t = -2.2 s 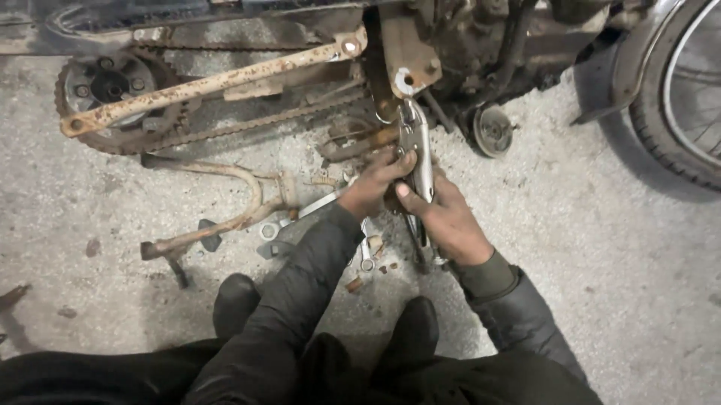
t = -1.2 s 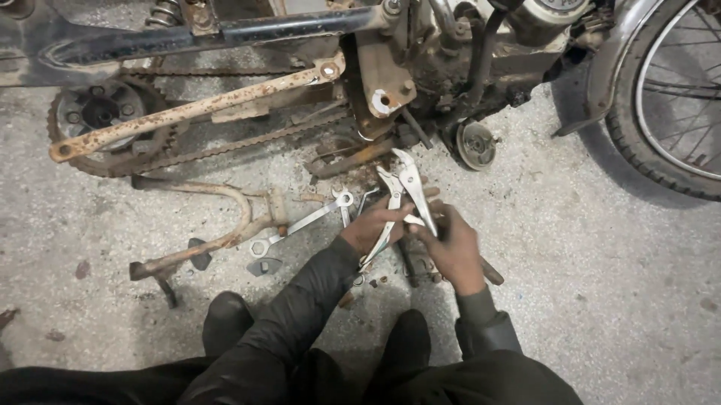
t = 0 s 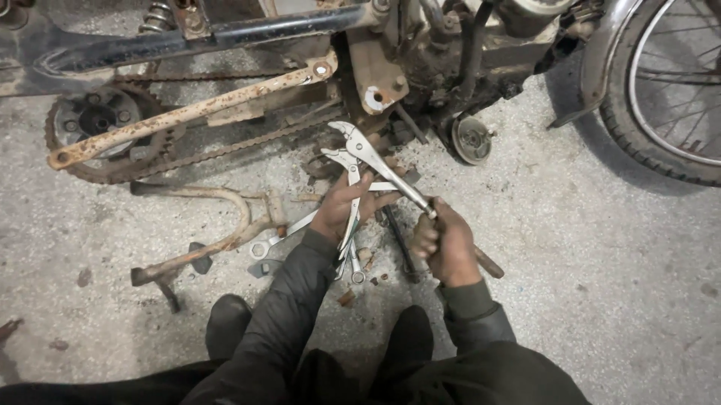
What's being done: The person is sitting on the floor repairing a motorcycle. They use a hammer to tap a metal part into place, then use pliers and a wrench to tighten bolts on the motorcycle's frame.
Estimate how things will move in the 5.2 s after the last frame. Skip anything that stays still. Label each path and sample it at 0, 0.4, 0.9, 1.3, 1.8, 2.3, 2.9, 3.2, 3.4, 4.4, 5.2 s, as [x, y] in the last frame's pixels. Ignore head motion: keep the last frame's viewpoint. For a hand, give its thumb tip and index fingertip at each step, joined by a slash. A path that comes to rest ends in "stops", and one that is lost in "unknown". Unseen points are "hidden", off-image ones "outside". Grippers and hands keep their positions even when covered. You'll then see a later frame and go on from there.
silver locking pliers: [372, 178] [373, 179] [372, 177] [376, 175] [373, 179] [395, 174] [392, 173] [389, 174] [382, 161] stops
left hand: [374, 171]/[385, 145] [377, 173]/[386, 147] [378, 170]/[388, 148] [382, 171]/[391, 147] [368, 147]/[397, 157] [393, 149]/[430, 161] [391, 154]/[420, 167] [385, 153]/[406, 168] [379, 144]/[398, 155] [383, 146]/[387, 158] [369, 148]/[395, 157]
right hand: [441, 197]/[423, 207] [443, 199]/[416, 202] [446, 198]/[422, 198] [448, 200]/[425, 199] [403, 226]/[393, 225] [371, 232]/[377, 238] [381, 244]/[379, 215] [374, 239]/[384, 199] [371, 232]/[392, 184] [385, 234]/[377, 245] [395, 242]/[390, 254]

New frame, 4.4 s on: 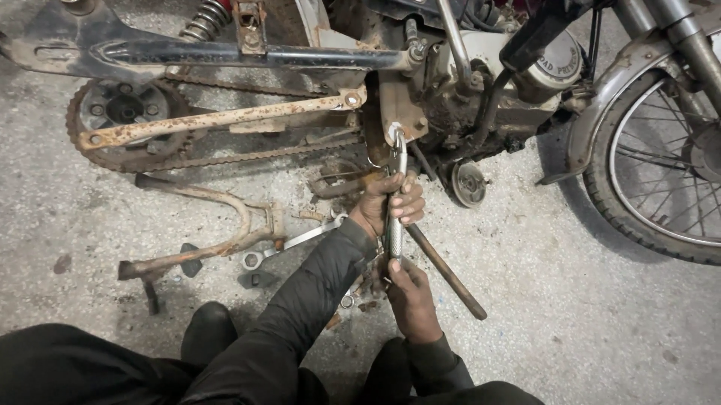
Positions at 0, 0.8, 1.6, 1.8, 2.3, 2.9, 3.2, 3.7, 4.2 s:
silver locking pliers: [397, 194] [397, 197] [404, 200] [404, 198] [407, 198] [418, 194] [417, 195] [411, 190] [397, 196]
left hand: [401, 178]/[403, 190] [387, 178]/[408, 190] [388, 187]/[422, 213] [386, 185]/[423, 213] [397, 209]/[408, 220] [410, 213]/[399, 223] [408, 211]/[396, 223] [410, 197]/[400, 216] [403, 186]/[411, 194]
right hand: [390, 261]/[380, 271] [398, 270]/[391, 281] [419, 259]/[406, 271] [421, 260]/[403, 274] [440, 257]/[417, 290] [449, 263]/[440, 269] [467, 256]/[437, 298] [404, 225]/[407, 222] [373, 223]/[391, 219]

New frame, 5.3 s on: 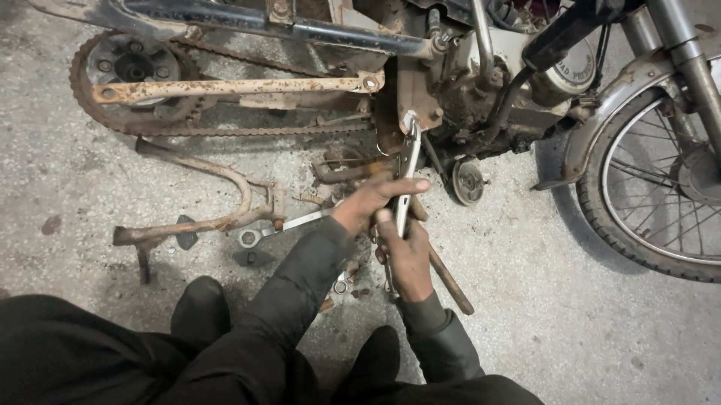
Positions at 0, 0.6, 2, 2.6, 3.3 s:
silver locking pliers: [404, 186] [408, 183] [414, 186] [414, 183] [400, 208]
left hand: [431, 183]/[421, 207] [419, 169]/[420, 201] [447, 168]/[436, 188] [447, 183]/[440, 181] [427, 206]/[413, 207]
right hand: [380, 209]/[379, 226] [412, 201]/[391, 214] [396, 215]/[389, 214] [393, 243]/[394, 271] [390, 258]/[407, 214]

